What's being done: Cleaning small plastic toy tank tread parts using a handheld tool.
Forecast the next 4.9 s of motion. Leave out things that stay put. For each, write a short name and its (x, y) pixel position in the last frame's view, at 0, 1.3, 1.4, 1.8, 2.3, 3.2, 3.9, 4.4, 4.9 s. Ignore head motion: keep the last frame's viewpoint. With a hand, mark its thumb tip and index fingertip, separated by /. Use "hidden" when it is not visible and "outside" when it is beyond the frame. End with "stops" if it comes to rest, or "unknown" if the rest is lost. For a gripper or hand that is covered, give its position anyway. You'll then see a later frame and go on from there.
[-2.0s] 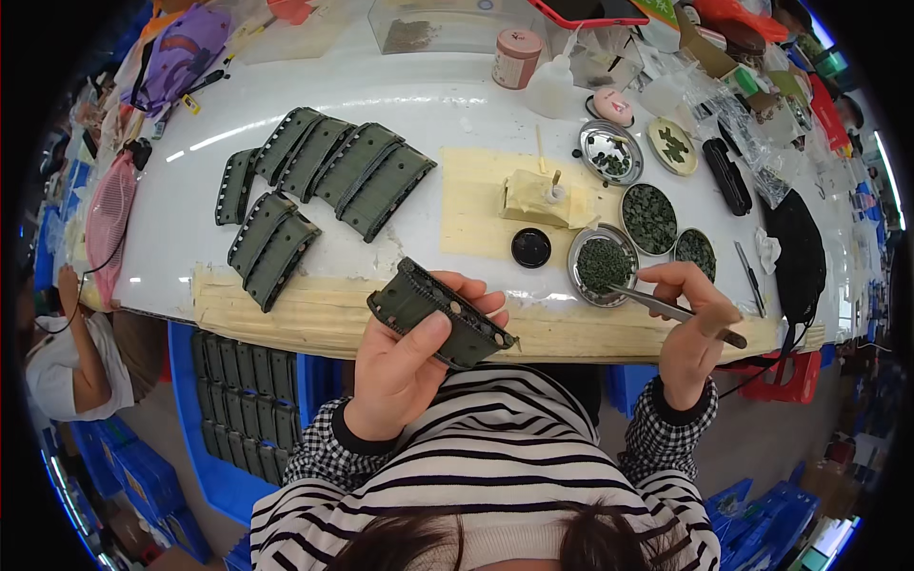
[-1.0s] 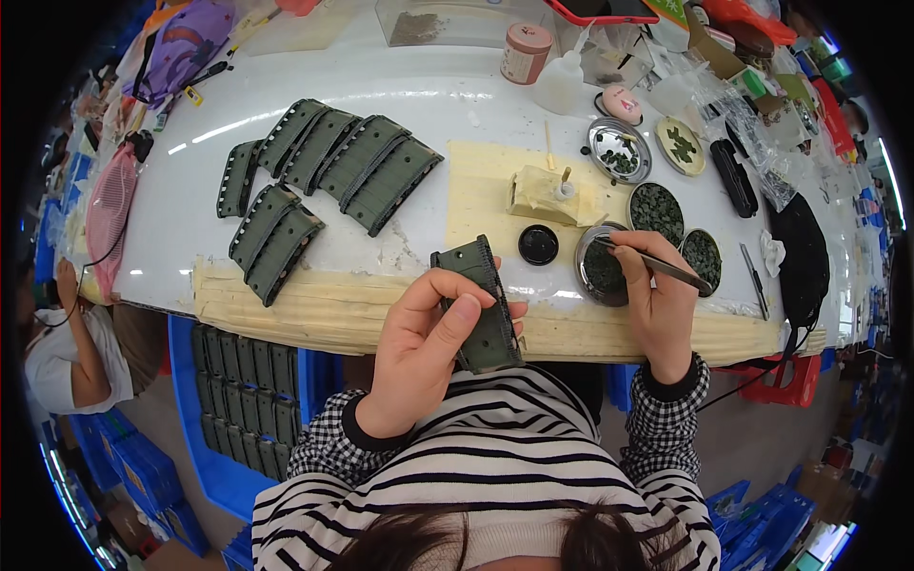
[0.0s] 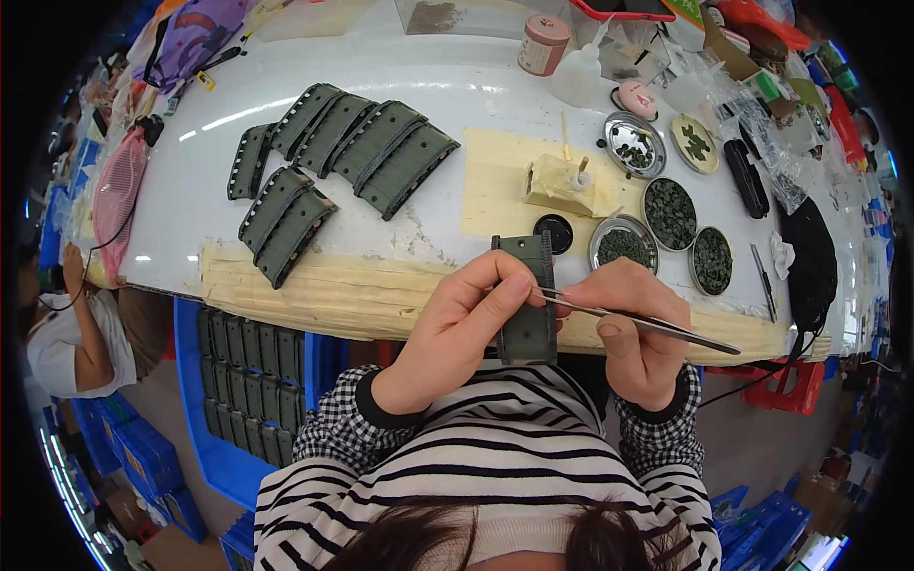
green toy tank hull: (524, 300) (525, 299) (526, 299) (462, 264) (454, 273) (463, 274) (461, 275) (457, 280) (455, 285)
metal tweezers: (641, 321) (625, 334) (632, 324) (642, 260) (657, 279) (632, 333) (625, 343) (617, 355) (609, 369)
left hand: (519, 277)/(535, 297) (505, 268)/(541, 282) (504, 272)/(541, 263) (469, 270)/(466, 205) (438, 259)/(449, 210) (447, 251)/(464, 223) (444, 250)/(461, 225) (442, 257)/(457, 228) (437, 263)/(455, 230)
right hand: (583, 319)/(573, 295) (567, 320)/(566, 289) (591, 308)/(579, 282) (595, 243)/(589, 237) (616, 257)/(603, 248) (577, 320)/(564, 302) (560, 329)/(554, 305) (554, 335)/(551, 312) (554, 364)/(553, 325)

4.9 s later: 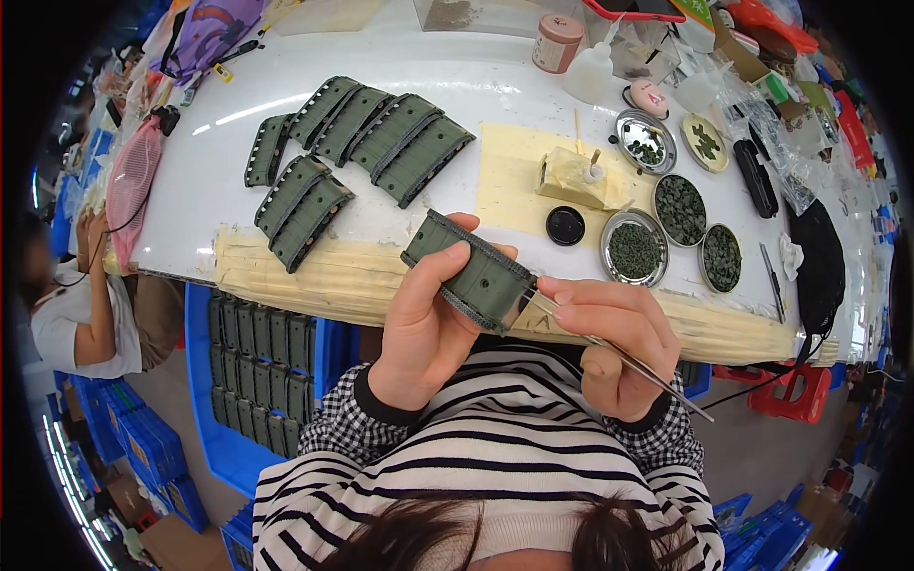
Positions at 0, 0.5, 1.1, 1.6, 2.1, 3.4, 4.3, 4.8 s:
green toy tank hull: (468, 273) (472, 244) (492, 249) (494, 253) (498, 256) (500, 267) (539, 295) (537, 297)
metal tweezers: (618, 354) (662, 372) (608, 380) (603, 373) (597, 374) (682, 245) (621, 356) (602, 361)
left hand: (451, 250)/(469, 219) (389, 213)/(492, 195) (419, 221)/(505, 221) (413, 228)/(500, 212) (419, 236)/(498, 227) (502, 272)/(479, 196) (519, 246)/(538, 282) (513, 246)/(540, 279)
right hand: (565, 349)/(564, 309) (603, 392)/(620, 334) (543, 372)/(552, 315) (542, 360)/(550, 309) (558, 336)/(553, 309) (649, 229)/(648, 225) (559, 357)/(570, 305) (542, 357)/(554, 305)

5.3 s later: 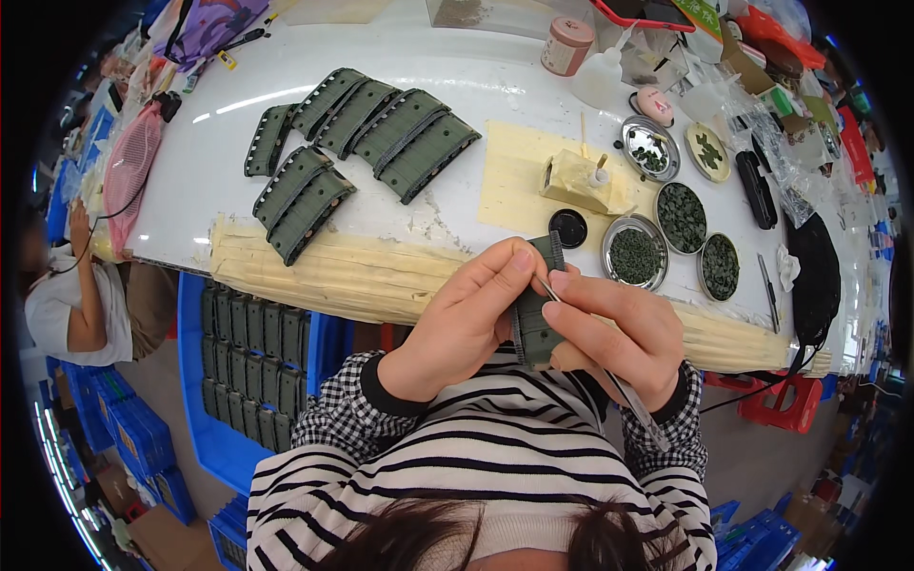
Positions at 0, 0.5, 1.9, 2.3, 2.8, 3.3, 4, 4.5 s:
green toy tank hull: (538, 301) (545, 303) (484, 251) (483, 252) (482, 254) (484, 245) (494, 205) (511, 219)
metal tweezers: (604, 363) (645, 344) (615, 354) (613, 353) (604, 369) (662, 352) (664, 359) (650, 378)
left hand: (519, 247)/(544, 281) (523, 254)/(556, 260) (477, 225)/(489, 206) unknown
right hand: (544, 362)/(554, 308) (580, 327)/(587, 292) (549, 344)/(551, 315) (545, 339)/(547, 310) (533, 362)/(541, 323) (660, 373)/(614, 313) (658, 368)/(623, 316) (572, 359)/(606, 320)

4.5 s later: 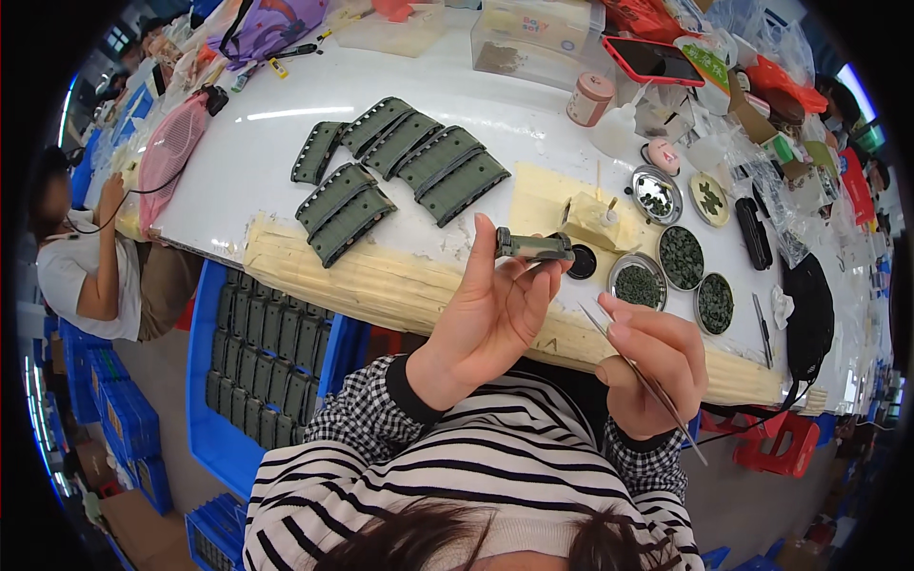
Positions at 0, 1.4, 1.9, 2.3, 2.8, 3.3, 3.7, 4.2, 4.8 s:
green toy tank hull: (533, 247) (531, 273) (525, 264) (529, 248) (535, 248) (541, 266) (529, 271) (536, 272) (526, 271)
metal tweezers: (646, 381) (593, 386) (646, 389) (656, 376) (649, 344) (614, 372) (615, 373) (618, 375) (636, 379)
left hand: (469, 216)/(546, 245) (456, 245)/(526, 237) (461, 233)/(537, 239) (471, 222)/(555, 248) (475, 222)/(558, 250) (464, 232)/(541, 245) (472, 238)/(523, 240) (455, 235)/(528, 232) (487, 258)/(500, 185)
right hand: (578, 366)/(609, 329) (578, 356)/(576, 313) (587, 386)/(626, 348) (594, 368)/(626, 332) (601, 357)/(621, 304) (564, 349)/(576, 304) (561, 348)/(575, 304) (560, 360)/(582, 305) (579, 368)/(593, 331)

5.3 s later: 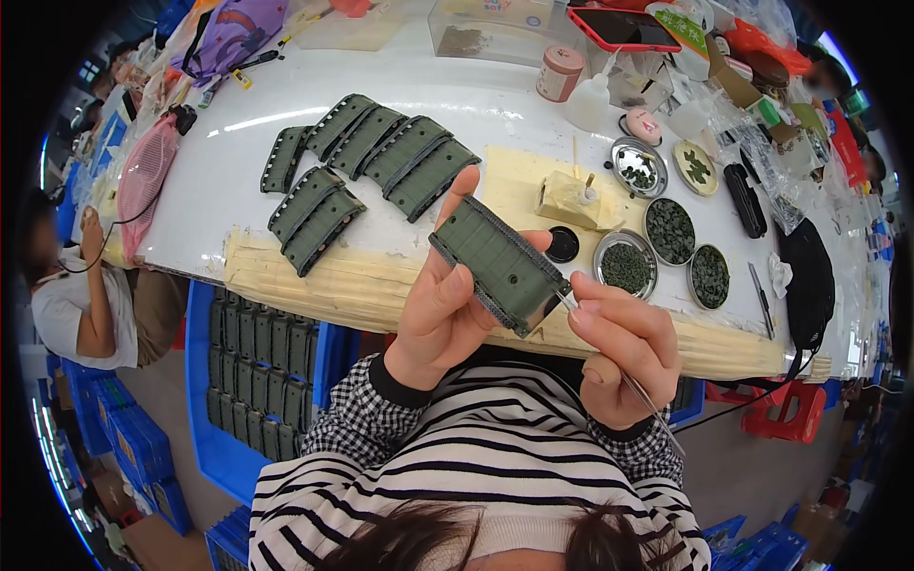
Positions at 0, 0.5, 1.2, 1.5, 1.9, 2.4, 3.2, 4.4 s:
green toy tank hull: (500, 264) (502, 267) (501, 267) (491, 258) (487, 252) (484, 243) (522, 262) (512, 256)
metal tweezers: (623, 370) (621, 371) (620, 370) (692, 314) (620, 223) (700, 277) (672, 277) (676, 246)
thin glue applicator needle with wooden handle: (590, 180) (590, 180) (590, 180) (590, 180) (591, 180) (633, 216) (594, 225) (625, 192)
left hand: (461, 266)/(466, 174) (463, 270)/(467, 179) (463, 268)/(465, 180) (410, 233)/(485, 208) (415, 226)/(508, 239) (410, 230)/(493, 224) (459, 251)/(553, 295) (460, 247)/(543, 278)
right hand: (559, 361)/(572, 315) (571, 345)/(574, 316) (584, 342)/(574, 309) (639, 270)/(637, 246) (595, 192)/(605, 176) (645, 224)/(663, 202) (620, 230)/(635, 215) (642, 189)/(648, 185)

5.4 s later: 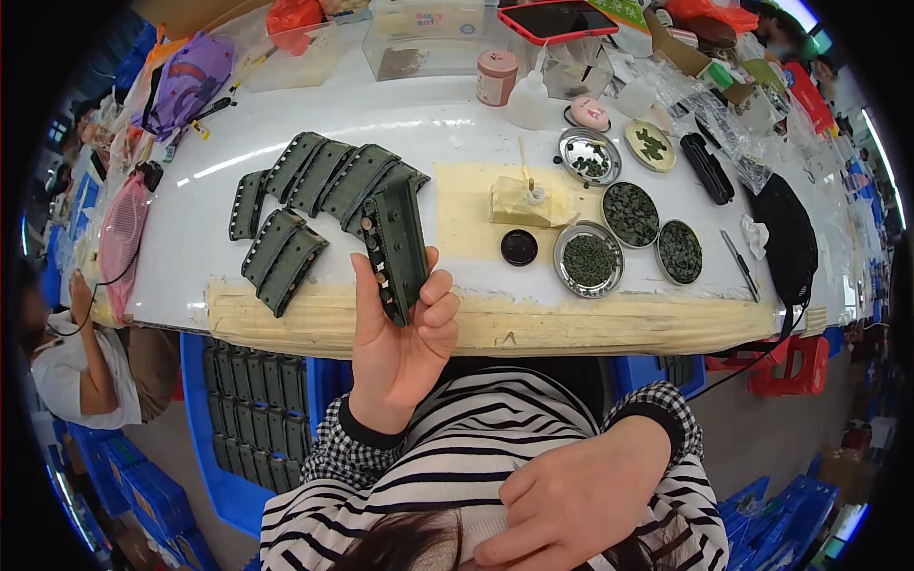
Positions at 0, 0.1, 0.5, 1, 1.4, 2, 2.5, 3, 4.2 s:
green toy tank hull: (396, 250) (392, 252) (409, 270) (470, 285) (463, 291) (462, 289) (470, 288) (466, 287) (489, 300)
metal tweezers: hidden hidden hidden (640, 217) (639, 229) (641, 232) (568, 357) (572, 352) (563, 329)
small green plastic wheel: hidden hidden hidden hidden hidden hidden hidden (502, 294) (516, 256)
left hand: (350, 255)/(430, 248) (348, 257)/(427, 252) (369, 276)/(441, 260) (449, 313)/(455, 263) (470, 313)/(466, 264) (475, 307)/(469, 256) (490, 295)/(501, 290) (487, 298)/(497, 298) (491, 319)/(467, 243)
right hand: outside (565, 558)/(528, 553) (616, 556)/(588, 551) (637, 210)/(636, 200) (639, 212)/(641, 207) (650, 200)/(652, 192) (516, 308)/(503, 282) (513, 305)/(516, 286) (537, 273)/(535, 250)

